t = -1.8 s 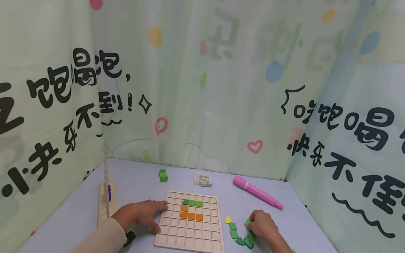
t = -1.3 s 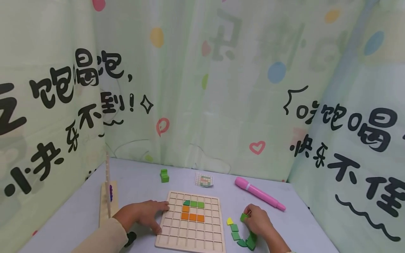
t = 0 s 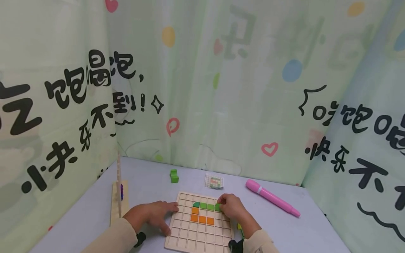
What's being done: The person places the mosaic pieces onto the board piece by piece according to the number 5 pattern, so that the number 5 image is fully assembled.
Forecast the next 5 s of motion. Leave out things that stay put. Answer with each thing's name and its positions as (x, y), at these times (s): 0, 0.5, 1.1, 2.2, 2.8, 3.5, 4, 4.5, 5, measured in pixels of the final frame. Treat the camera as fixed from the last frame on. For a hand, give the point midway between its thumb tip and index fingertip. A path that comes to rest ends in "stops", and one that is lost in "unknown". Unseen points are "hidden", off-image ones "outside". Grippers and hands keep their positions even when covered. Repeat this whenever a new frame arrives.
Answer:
yellow quarter-circle tile: (239, 226) (239, 226) (239, 226) (239, 223) (228, 217) (218, 222) stops
right hand: (224, 203) (224, 204) (238, 214) (243, 221) (232, 217) (223, 218) (222, 218) (237, 218) (251, 227)

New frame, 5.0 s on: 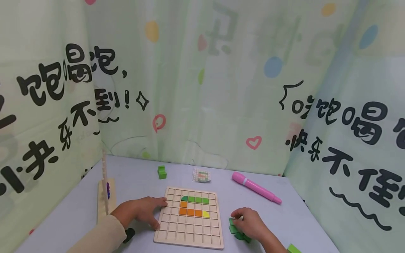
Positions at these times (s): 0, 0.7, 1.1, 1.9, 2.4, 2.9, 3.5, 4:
green square tile: (232, 221) (233, 221) (230, 219) (208, 221) stops
right hand: (237, 217) (238, 220) (235, 217) (213, 217) (210, 217) (212, 216) (235, 224) (237, 229)

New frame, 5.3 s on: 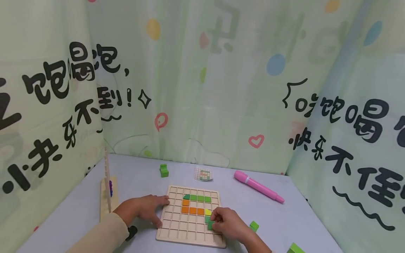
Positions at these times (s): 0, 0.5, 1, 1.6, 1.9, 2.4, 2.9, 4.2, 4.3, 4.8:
dark green quarter-circle tile: (240, 236) (240, 236) (240, 236) (240, 236) (240, 236) (241, 232) (232, 227) (208, 236) stops
right hand: (217, 222) (214, 224) (213, 224) (238, 223) (244, 231) (243, 233) (233, 227) (212, 233) (212, 233) (217, 229)

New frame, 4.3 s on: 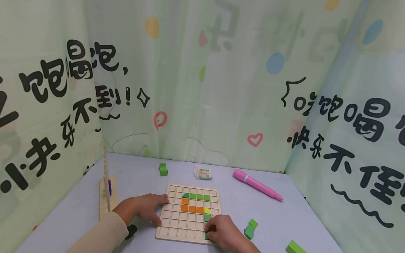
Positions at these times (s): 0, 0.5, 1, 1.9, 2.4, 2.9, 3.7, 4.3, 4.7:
green square tile: (249, 233) hidden hidden (244, 230) (211, 231) (200, 234) stops
right hand: (211, 231) (217, 227) (245, 225) (248, 227) (218, 228) (206, 230) (208, 229) (249, 224) (254, 228)

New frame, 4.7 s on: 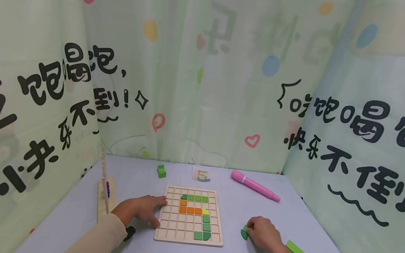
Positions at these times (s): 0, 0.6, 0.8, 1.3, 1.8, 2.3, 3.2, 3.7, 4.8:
green square tile: (246, 228) (244, 229) (242, 229) (202, 230) (189, 235) stops
dark green quarter-circle tile: (244, 235) (244, 235) (244, 235) (244, 235) (244, 235) (244, 235) (243, 234) (243, 234) (212, 230)
right hand: (251, 228) (249, 227) (246, 226) (208, 226) (195, 231) (194, 232) (224, 226) (243, 233) (218, 230)

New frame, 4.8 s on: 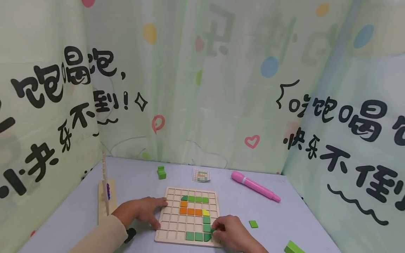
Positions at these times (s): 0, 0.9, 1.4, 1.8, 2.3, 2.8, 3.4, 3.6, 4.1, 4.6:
dark green quarter-circle tile: (213, 231) (180, 234) stops
light green square tile: (253, 224) (253, 224) (253, 224) (253, 224) (253, 224) (253, 224) (254, 225) (246, 223) (216, 223) (186, 224)
right hand: (218, 231) (184, 231) (186, 232) (190, 226) (219, 219) (252, 221) (257, 224) (249, 221) (222, 221) (192, 222)

